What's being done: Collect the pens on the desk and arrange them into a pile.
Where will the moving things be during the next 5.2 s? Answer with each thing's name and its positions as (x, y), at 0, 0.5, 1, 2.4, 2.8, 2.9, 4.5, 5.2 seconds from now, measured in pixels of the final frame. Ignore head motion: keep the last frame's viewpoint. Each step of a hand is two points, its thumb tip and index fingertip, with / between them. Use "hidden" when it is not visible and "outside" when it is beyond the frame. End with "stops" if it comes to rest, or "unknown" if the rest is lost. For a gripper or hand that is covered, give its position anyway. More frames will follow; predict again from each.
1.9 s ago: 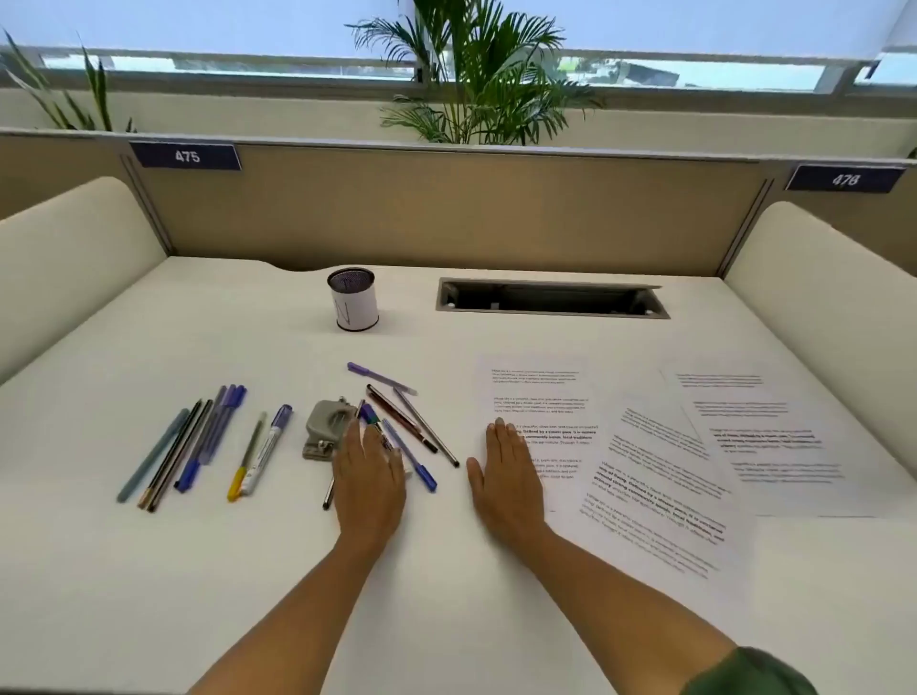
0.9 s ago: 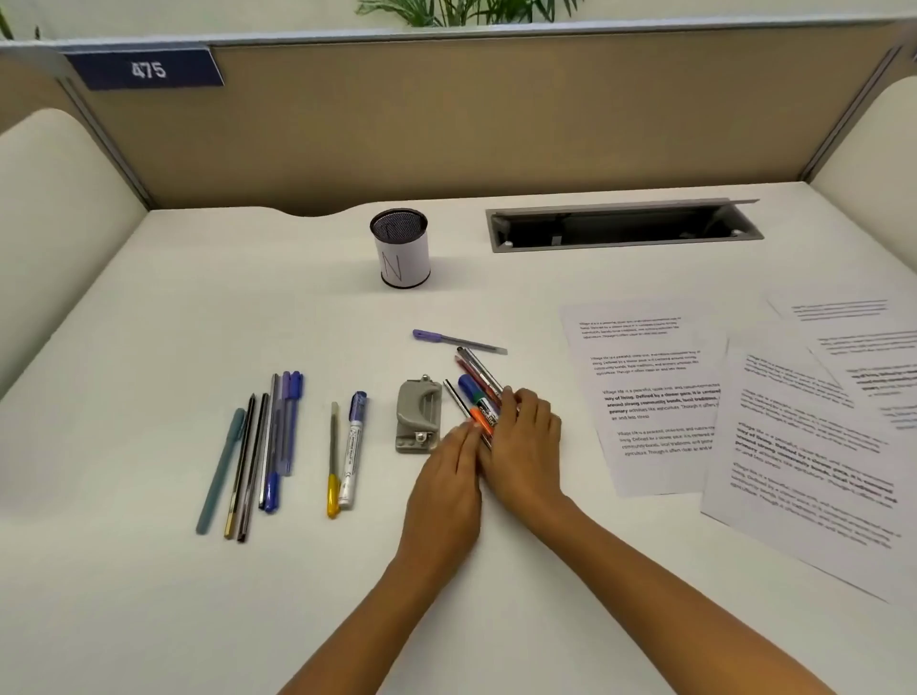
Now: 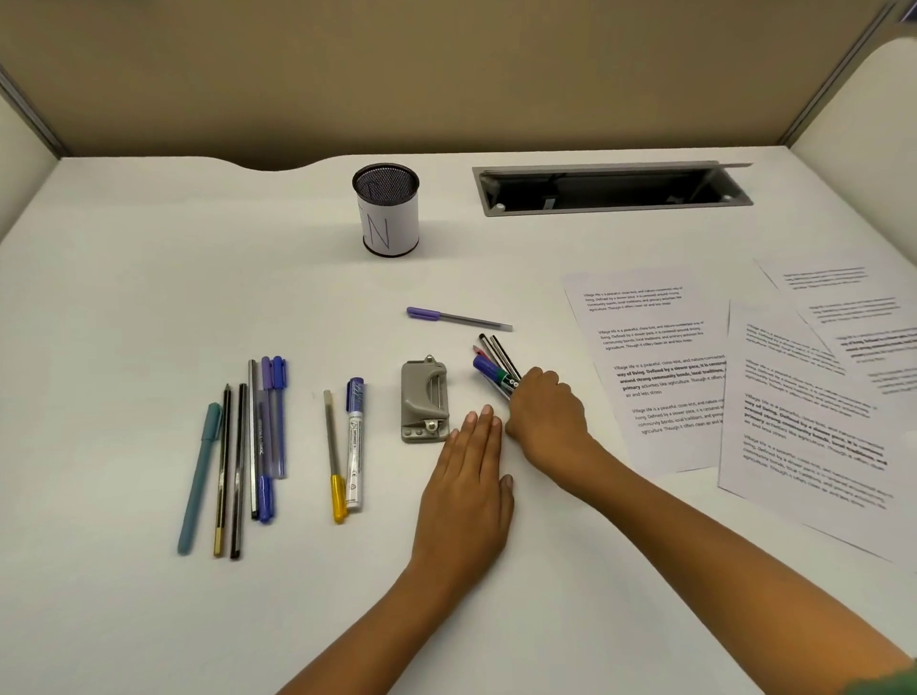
bunch of pens and pencils: (516, 387) (528, 393) (585, 332) (489, 318) (527, 352) (522, 363) (269, 429) (266, 429)
left hand: (501, 475)/(491, 423) (502, 472)/(492, 418) (503, 472)/(492, 415) (458, 475)/(457, 454) (413, 469)/(404, 467) (401, 460)/(394, 461) (209, 431)/(194, 417) (157, 415)/(227, 449)
right hand: (519, 399)/(531, 381) (527, 398)/(533, 384) (543, 324)/(557, 333) (491, 337)/(505, 322) (501, 352)/(520, 362) (496, 362)/(513, 376) (274, 429)/(307, 400) (262, 408)/(285, 396)

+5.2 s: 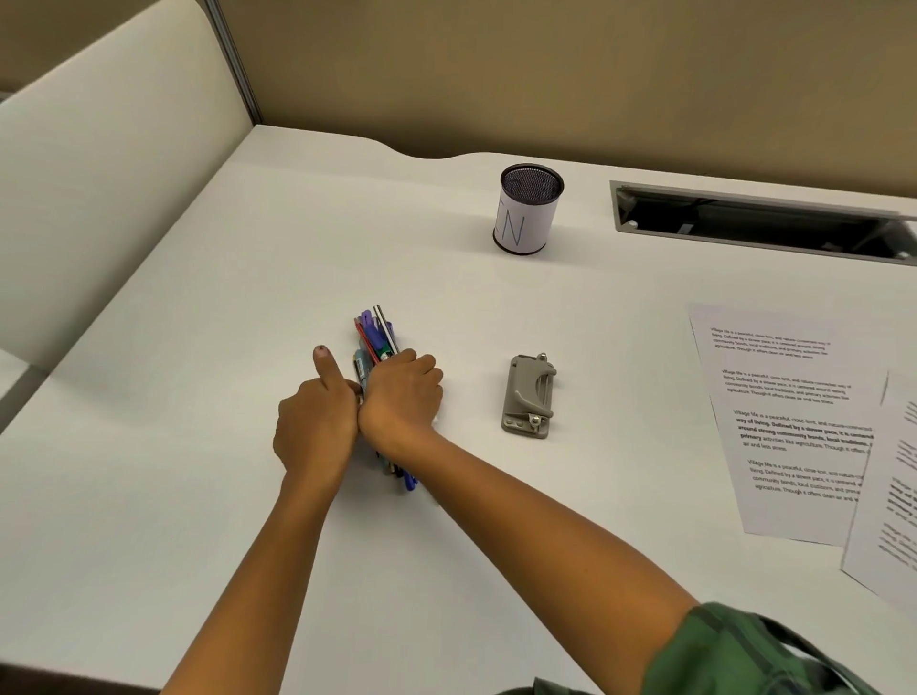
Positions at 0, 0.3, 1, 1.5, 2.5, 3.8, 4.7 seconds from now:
bunch of pens and pencils: (384, 387) (378, 386) (387, 342) (392, 329) (393, 361) (278, 355) (264, 378)
left hand: (310, 351)/(350, 396) (304, 352)/(348, 389) (351, 334)/(359, 327) (435, 345)/(402, 297) (434, 350)/(409, 325) (319, 348)/(275, 360) (320, 342)/(260, 357)
right hand: (385, 367)/(403, 362) (385, 371)/(405, 362) (354, 356)/(378, 341) (372, 336)/(372, 315) (376, 374)/(375, 350) (395, 405)/(399, 373) (404, 399)/(400, 377)

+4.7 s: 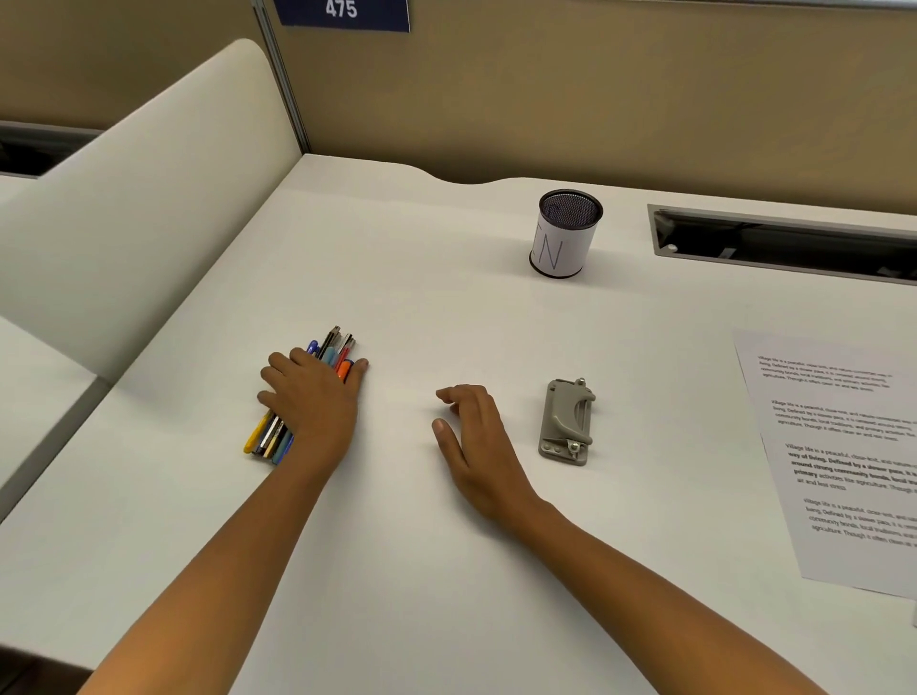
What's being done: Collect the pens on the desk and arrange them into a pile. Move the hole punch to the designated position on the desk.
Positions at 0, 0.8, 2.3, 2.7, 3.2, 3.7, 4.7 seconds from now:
grey hole punch: (567, 420) (567, 420) (571, 417) (636, 373) (771, 278) (730, 258) (731, 267)
left hand: (360, 362)/(304, 375) (379, 375)/(298, 362) (560, 501)/(517, 440) (623, 465)/(583, 404) (678, 413)/(650, 365) stops
right hand: (442, 421)/(439, 398) (442, 419)/(439, 397) (554, 463)/(578, 373) (616, 401)/(668, 337) (737, 267)/(815, 271) (698, 253)/(766, 258) (819, 278)/(864, 256)

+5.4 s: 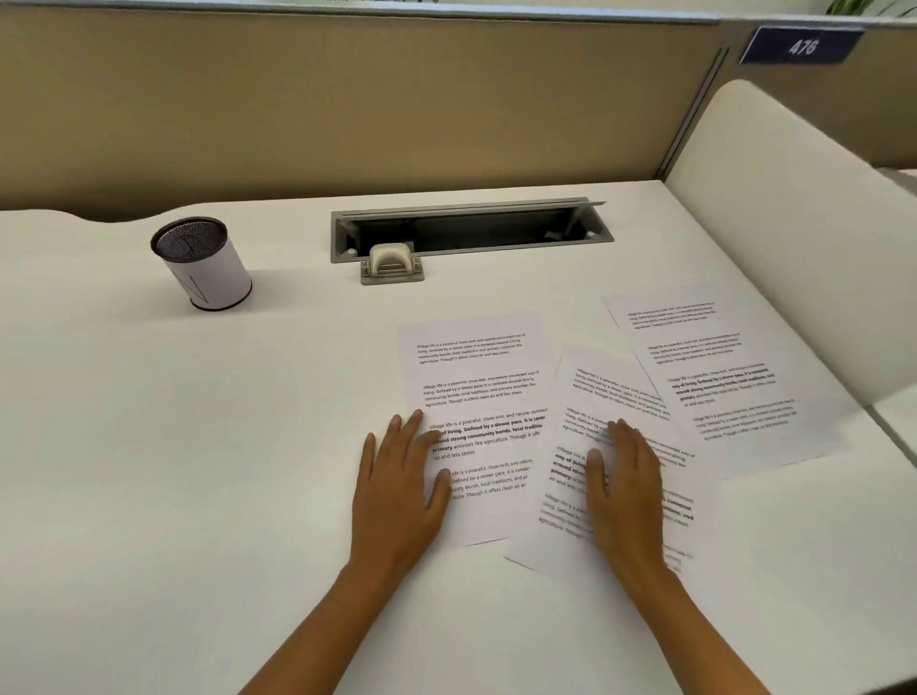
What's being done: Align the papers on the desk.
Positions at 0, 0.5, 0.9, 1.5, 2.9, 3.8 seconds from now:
printed paper sheet: (477, 423) (424, 421) (420, 403) (420, 403) hidden hidden
printed paper sheet: (613, 466) (528, 458) (546, 470) (546, 470) hidden hidden
printed paper sheet: (709, 375) (709, 375) (720, 376) (601, 401) (458, 479) (451, 480)
left hand: (442, 472)/(437, 435) (452, 472)/(441, 422) (455, 476)/(442, 424) (454, 476)/(439, 422) (408, 481)/(393, 441) (400, 486)/(390, 454)
right hand: (597, 456)/(615, 424) (504, 433)/(508, 397) (690, 422)/(707, 400) (580, 448)/(574, 424) (505, 484)/(555, 477) (460, 444)/(479, 447)

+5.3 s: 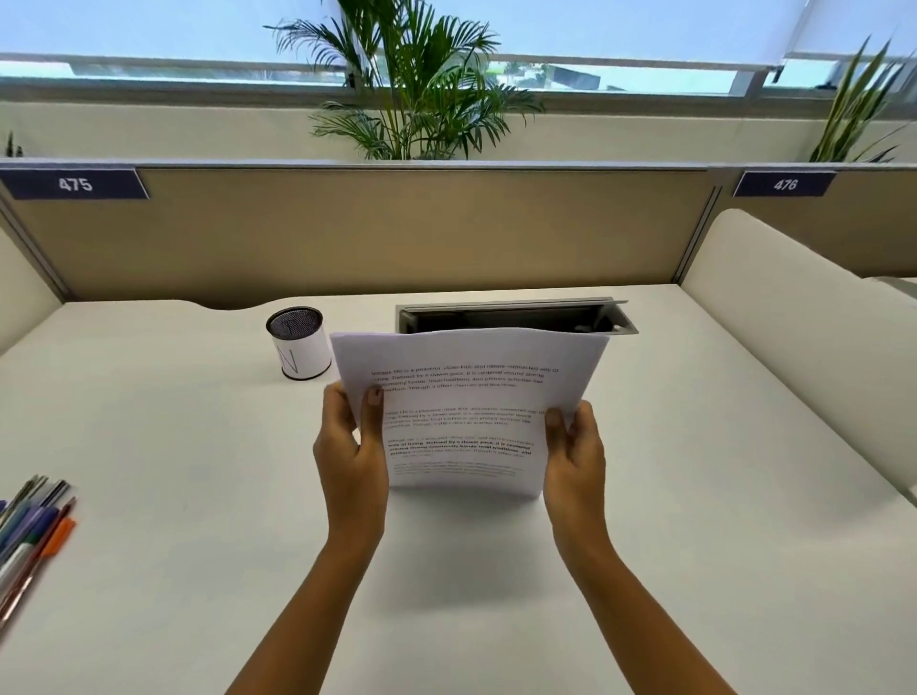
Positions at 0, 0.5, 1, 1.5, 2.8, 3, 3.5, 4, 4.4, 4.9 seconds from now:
printed paper sheet: (466, 413) (462, 418) (467, 420) (466, 422) (449, 421) (452, 415) (455, 444) (445, 435) (428, 382) (469, 377)
left hand: (372, 393)/(374, 394) (363, 418)/(374, 421) (368, 446)/(383, 446) (368, 443)/(383, 444) (321, 442)/(330, 434) (330, 430)/(332, 421) (336, 475)/(340, 474) (330, 467)/(336, 460) (355, 478)/(349, 461) (310, 469)/(344, 457)
right hand: (553, 410)/(539, 408) (556, 423)/(539, 426) (555, 445)/(541, 448) (556, 442)/(544, 439) (566, 438)/(553, 431) (572, 431)/(560, 424) (565, 468)/(558, 456) (561, 466)/(561, 454) (474, 462)/(478, 436) (521, 432)/(515, 416)

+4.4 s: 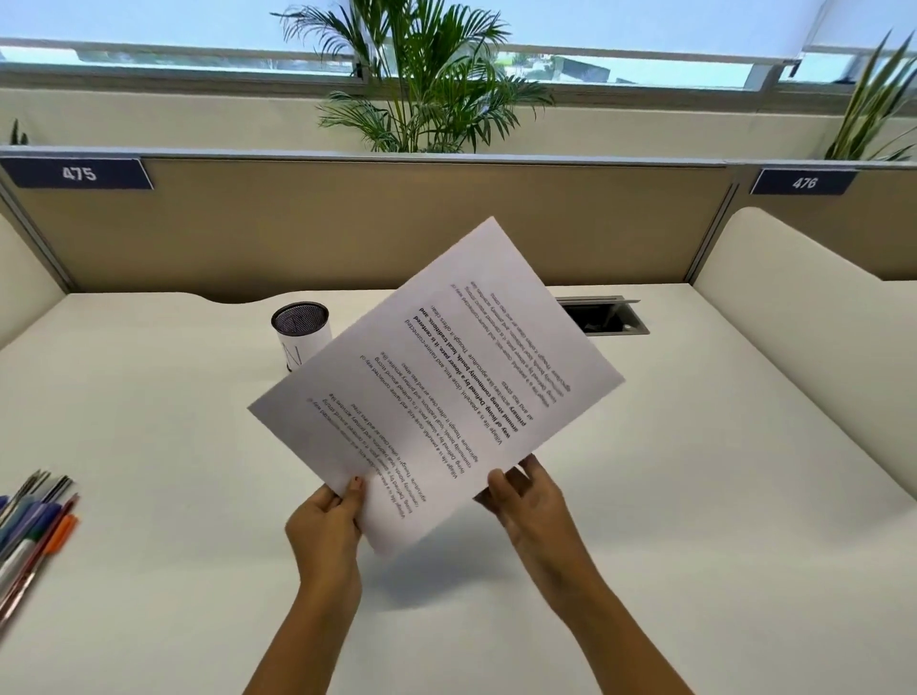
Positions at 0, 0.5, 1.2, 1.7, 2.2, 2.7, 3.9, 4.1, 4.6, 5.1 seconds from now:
printed paper sheet: (437, 384) (480, 380) (475, 405) (472, 420) (414, 372) (424, 367) (469, 441) (468, 435) (453, 392) (497, 403)
left hand: (362, 481)/(356, 463) (316, 472)/(350, 460) (381, 440)/(394, 437) (389, 466)/(398, 460) (361, 452)/(363, 440) (383, 464)/(389, 447) (349, 463)/(355, 456) (348, 462)/(353, 450) (364, 467)/(362, 461) (434, 494)/(429, 479)
right hand: (485, 468)/(488, 441) (534, 438)/(527, 421) (546, 441)/(542, 431) (543, 468)/(535, 457) (535, 479)/(541, 461) (527, 450)/(518, 427) (571, 472)/(570, 460) (571, 469)/(567, 454) (525, 465)/(528, 456) (527, 454)/(542, 421)

